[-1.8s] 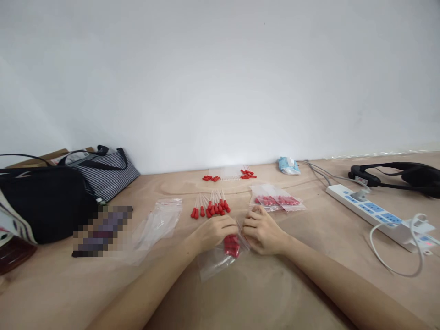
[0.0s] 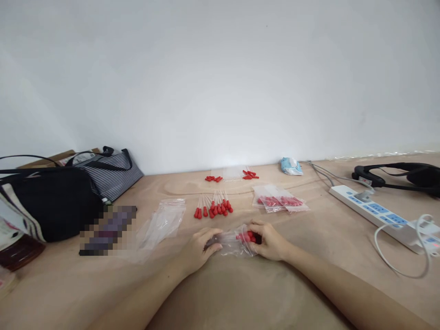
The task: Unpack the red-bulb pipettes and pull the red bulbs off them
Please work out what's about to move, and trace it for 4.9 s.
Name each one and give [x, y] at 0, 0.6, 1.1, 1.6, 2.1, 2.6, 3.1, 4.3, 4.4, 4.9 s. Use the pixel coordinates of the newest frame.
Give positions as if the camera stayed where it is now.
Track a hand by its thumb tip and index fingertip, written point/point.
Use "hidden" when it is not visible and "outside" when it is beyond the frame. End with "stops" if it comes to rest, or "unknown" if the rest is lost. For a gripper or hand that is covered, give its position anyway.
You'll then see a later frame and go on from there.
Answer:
clear zip bag: [230, 242] [224, 237] [224, 238] [224, 239] [226, 240] [222, 247] [151, 229] [168, 229] stops
clear zip bag: hidden hidden hidden hidden hidden hidden hidden [236, 235] [228, 245] [227, 254]
bunch of red-bulb pipettes: [243, 237] [250, 223] [277, 215] [236, 200] [238, 205] stops
bunch of red-bulb pipettes: hidden [246, 228] [249, 224] [249, 224] [249, 223] [258, 194] [244, 203] [245, 206] stops
bunch of red-bulb pipettes: hidden hidden hidden hidden hidden hidden hidden [244, 235] [235, 245] [231, 257]
left hand: [221, 245]/[224, 235] [212, 245]/[220, 229] [215, 251]/[223, 239] [215, 254]/[224, 240] [222, 241]/[229, 228] [219, 234]/[218, 225] [162, 217]/[164, 214] [196, 216]/[200, 213] [210, 219]/[216, 218] [238, 231]/[250, 230]
right hand: [249, 245]/[248, 246] [254, 231]/[250, 219] [273, 217]/[274, 216] [233, 204]/[236, 205] [247, 228]/[247, 227] [259, 197]/[254, 195] [250, 202]/[250, 204] [252, 207]/[256, 217] [238, 217]/[243, 226] [241, 246]/[243, 229]

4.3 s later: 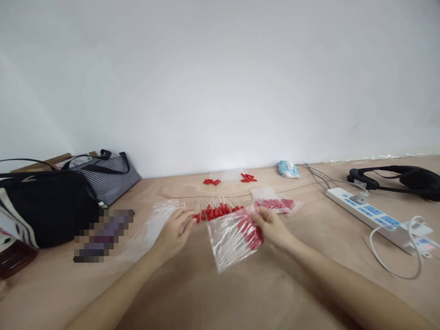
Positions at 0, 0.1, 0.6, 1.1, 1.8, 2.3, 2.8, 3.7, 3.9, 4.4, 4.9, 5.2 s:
clear zip bag: [234, 238] [227, 249] [225, 258] [225, 262] [221, 261] [222, 264] [227, 261] [228, 248] [229, 246] [226, 244] stops
bunch of red-bulb pipettes: [242, 238] [233, 249] [229, 261] [230, 263] [227, 258] [228, 261] [229, 259] [234, 246] [237, 243] [249, 236] [261, 234] [267, 230]
left hand: [194, 220]/[199, 216] [209, 223]/[214, 222] [236, 234]/[248, 233] [241, 238]/[243, 245] [233, 234]/[237, 238] [235, 242]/[233, 247] [225, 245]/[228, 229] [224, 256]/[230, 236] [223, 254]/[229, 235] [218, 254]/[226, 233] stops
right hand: [250, 210]/[254, 220] [236, 221]/[241, 230] [239, 250]/[241, 232] [237, 251]/[246, 231] [244, 244]/[235, 244] [244, 246]/[241, 251] [253, 245]/[246, 248] [239, 261]/[243, 242] [238, 254]/[242, 243] [249, 244]/[250, 237] [260, 239]/[257, 234] [271, 235]/[265, 225]

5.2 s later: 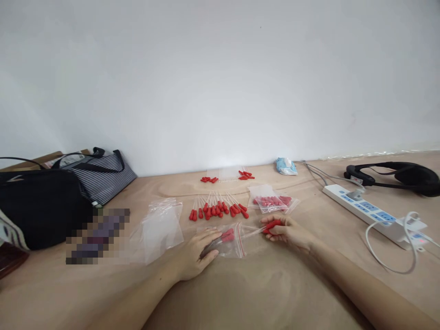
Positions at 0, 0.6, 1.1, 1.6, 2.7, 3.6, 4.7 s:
clear zip bag: [223, 242] [224, 243] [224, 245] [224, 245] [225, 253] [160, 233] [154, 233]
clear zip bag: hidden hidden hidden hidden hidden [279, 197] [217, 273]
bunch of red-bulb pipettes: [265, 228] [261, 196] [245, 205] stops
bunch of red-bulb pipettes: [223, 238] [223, 238] [223, 238] [226, 241] [236, 207] stops
bunch of red-bulb pipettes: hidden hidden hidden hidden hidden [280, 196] [221, 268]
left hand: [216, 252]/[223, 234] [217, 257]/[224, 236] [216, 259]/[223, 234] [219, 254]/[226, 237] [216, 236]/[213, 240] [183, 217]/[181, 212] [232, 237]/[230, 241]
right hand: [268, 233]/[262, 223] [260, 197]/[258, 198] [246, 213]/[244, 214] [229, 249]/[237, 241] [235, 209]/[233, 207] [293, 188]/[290, 187] [230, 247]/[238, 230]

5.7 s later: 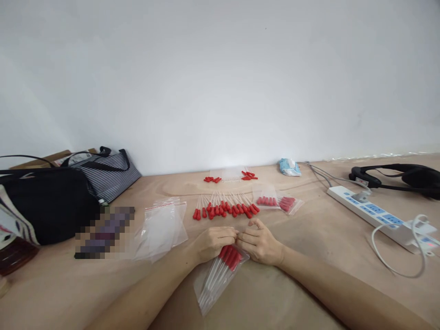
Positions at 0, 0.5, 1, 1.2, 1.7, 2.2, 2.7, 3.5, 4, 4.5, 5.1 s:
clear zip bag: [220, 275] [227, 255] [227, 243] [227, 241] [228, 241] [230, 239] [230, 237] [227, 239] [229, 240] [223, 241] [172, 214]
bunch of red-bulb pipettes: [225, 269] [228, 255] [230, 243] [232, 240] [239, 240] [254, 230] [271, 192] [255, 206] stops
bunch of red-bulb pipettes: hidden hidden hidden hidden hidden [230, 233] [231, 231] [230, 233] [242, 235] [260, 192] [262, 201]
left hand: [231, 240]/[237, 246] [227, 273]/[225, 234] [222, 254]/[228, 227] [223, 254]/[233, 231] [224, 254]/[235, 233] [224, 253]/[233, 231] [225, 253]/[234, 233] [223, 250]/[230, 230] [224, 249]/[232, 233] [216, 229]/[215, 223] [165, 213]/[156, 212]
right hand: [242, 242]/[238, 247] [250, 243]/[241, 246] [240, 257]/[236, 236] [238, 257]/[239, 239] [238, 254]/[235, 242] [256, 236]/[252, 232] [274, 194]/[271, 192] [232, 236]/[238, 235] [242, 241]/[242, 238] [263, 195]/[260, 192] [265, 195]/[262, 190]

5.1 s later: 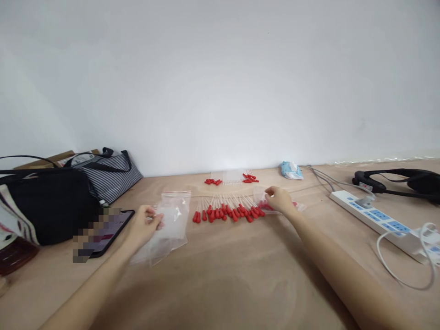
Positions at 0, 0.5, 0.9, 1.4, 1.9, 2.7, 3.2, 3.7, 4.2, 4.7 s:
clear zip bag: [172, 216] [166, 230] [163, 229] [157, 230] stops
clear zip bag: [269, 203] [268, 200] [271, 190] [230, 255] [230, 254] [224, 261] stops
bunch of red-bulb pipettes: hidden [269, 204] [271, 195] [235, 251] [236, 253] [231, 256] stops
left hand: [166, 215]/[156, 214] [164, 219]/[163, 214] [181, 222]/[182, 209] [203, 222]/[206, 219] [240, 246]/[248, 234] [243, 239]/[240, 243] [237, 236]/[238, 244] stops
right hand: [266, 198]/[263, 194] [273, 193]/[275, 198] [277, 180]/[275, 183] [236, 226]/[238, 229] unknown

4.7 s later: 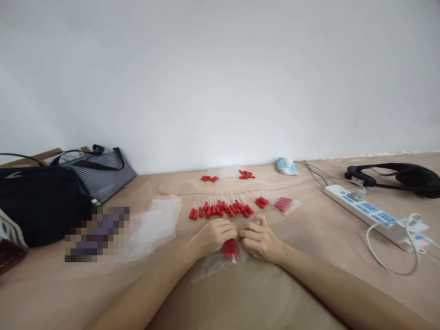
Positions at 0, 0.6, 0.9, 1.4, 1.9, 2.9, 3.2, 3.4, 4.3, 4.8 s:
clear zip bag: [219, 258] [219, 259] [219, 263] [226, 253] [226, 244] [221, 241] [220, 241] [214, 245] [148, 230] [144, 233]
bunch of red-bulb pipettes: [225, 251] [226, 253] [227, 254] [229, 248] [234, 241] [271, 205] [275, 201] [279, 197] [253, 205] [248, 206]
left hand: [235, 235]/[235, 240] [235, 238]/[232, 243] [235, 239]/[229, 245] [218, 263]/[221, 233] [220, 246]/[228, 235] [212, 247]/[219, 229] [212, 244]/[217, 229] [207, 242]/[207, 235] [171, 225]/[167, 213] [185, 223]/[183, 208]
right hand: [243, 239]/[245, 247] [244, 240]/[239, 245] [247, 239]/[242, 244] [244, 243]/[238, 241] [236, 255]/[235, 238] [279, 210]/[275, 202] [284, 204]/[281, 196] [287, 199]/[284, 193] [251, 207]/[250, 206] [252, 202]/[254, 208]

